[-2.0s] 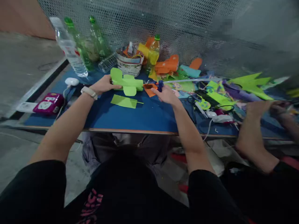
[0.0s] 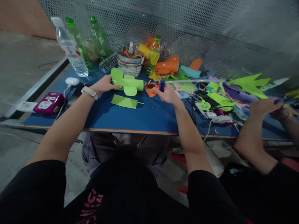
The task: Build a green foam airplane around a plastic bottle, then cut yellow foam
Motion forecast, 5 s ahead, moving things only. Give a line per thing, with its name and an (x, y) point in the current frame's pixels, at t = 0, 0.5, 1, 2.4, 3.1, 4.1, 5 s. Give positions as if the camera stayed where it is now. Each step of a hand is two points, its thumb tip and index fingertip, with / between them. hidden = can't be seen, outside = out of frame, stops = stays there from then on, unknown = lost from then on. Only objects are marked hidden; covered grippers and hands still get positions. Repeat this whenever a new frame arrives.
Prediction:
blue hot glue gun: (159, 85) (162, 84) (165, 83) (162, 83) stops

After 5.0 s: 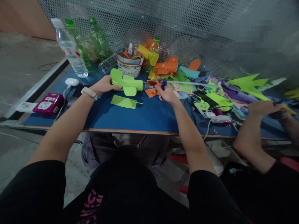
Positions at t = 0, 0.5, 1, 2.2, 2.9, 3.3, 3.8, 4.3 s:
blue hot glue gun: (161, 83) (169, 80) (163, 92) hidden (164, 94) stops
thin green foam strip: (140, 103) (140, 103) (140, 103) (141, 82) (138, 86) stops
right hand: (151, 82)/(155, 90) (163, 88)/(167, 84) (166, 96)/(161, 91) (142, 82)/(143, 82) (139, 85)/(140, 87) (141, 87)/(140, 88) (141, 87)/(139, 89) (138, 88)/(138, 88)

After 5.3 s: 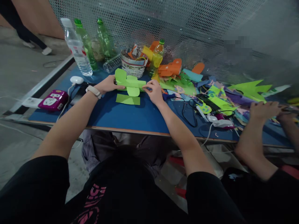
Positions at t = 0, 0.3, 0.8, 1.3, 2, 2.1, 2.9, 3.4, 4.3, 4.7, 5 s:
right hand: (141, 86)/(141, 89) (141, 85)/(140, 89) (141, 86)/(141, 89) (141, 86)/(141, 89) (139, 86)/(140, 89) (138, 86)/(138, 89) (139, 88)/(133, 87) (135, 88)/(130, 89) (136, 87)/(132, 88) (137, 86)/(133, 89) (139, 88)/(137, 89)

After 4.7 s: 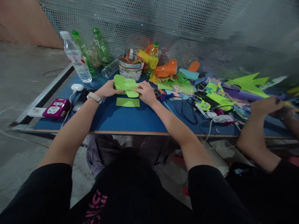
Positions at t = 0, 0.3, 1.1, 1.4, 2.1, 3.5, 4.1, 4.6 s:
green foam bottle airplane: (130, 86) (130, 87) (130, 87) (130, 87) (127, 81) (125, 87) (120, 82) (117, 80)
left hand: (127, 94)/(124, 86) (127, 93)/(124, 86) (129, 94)/(123, 86) (128, 94)/(124, 86) (122, 74)/(115, 70) (126, 80)/(126, 76) (135, 103)/(137, 95) (133, 95)/(136, 93)
right hand: (136, 89)/(132, 92) (138, 91)/(135, 92) (140, 90)/(139, 91) (139, 90)/(140, 91) (139, 92)/(139, 83) (131, 107)/(130, 101) (131, 107)/(132, 100) (128, 105)/(131, 99)

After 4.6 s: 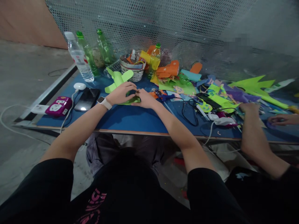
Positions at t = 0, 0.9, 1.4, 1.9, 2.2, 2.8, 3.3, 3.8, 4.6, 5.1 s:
green foam rectangle: (130, 101) (137, 99) (139, 102) (141, 99) (141, 98) (142, 99) (142, 98) (143, 98) (135, 90) (133, 85)
yellow and red scissors: hidden hidden hidden hidden hidden hidden hidden hidden (161, 70) (159, 80)
left hand: (133, 95)/(137, 93) (134, 95)/(139, 91) (139, 106)/(141, 97) (139, 102)/(146, 96) (142, 102)/(146, 95) (138, 102)/(148, 96) (137, 101)/(146, 95) (139, 101)/(148, 94) (133, 86)/(130, 83) (139, 80)/(125, 85)
right hand: (129, 105)/(132, 99) (140, 96)/(143, 96) (142, 92)/(145, 92) (145, 85)/(144, 83) (136, 64)/(138, 65) (142, 58)/(140, 57) (143, 63)/(141, 59) (138, 60)/(139, 53) (161, 60)/(156, 72) (153, 73)/(158, 82)

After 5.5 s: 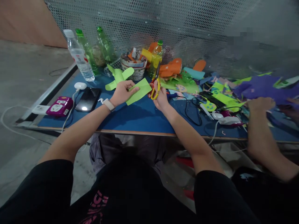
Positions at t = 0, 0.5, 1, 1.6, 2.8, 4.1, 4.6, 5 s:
green foam rectangle: (139, 91) (140, 92) (144, 85) (134, 68) (139, 73) stops
yellow and red scissors: (156, 83) (156, 86) (164, 81) (153, 89) (144, 92) stops
left hand: (144, 87)/(131, 91) (144, 90)/(133, 90) (146, 82)/(136, 88) (136, 68)/(131, 86) (141, 76)/(133, 82) (145, 79)/(135, 86) (145, 77)/(135, 84) (141, 78)/(133, 82)
right hand: (146, 75)/(149, 87) (142, 82)/(151, 84) (151, 74)/(156, 80) (146, 86)/(146, 92) (133, 90)/(141, 96) stops

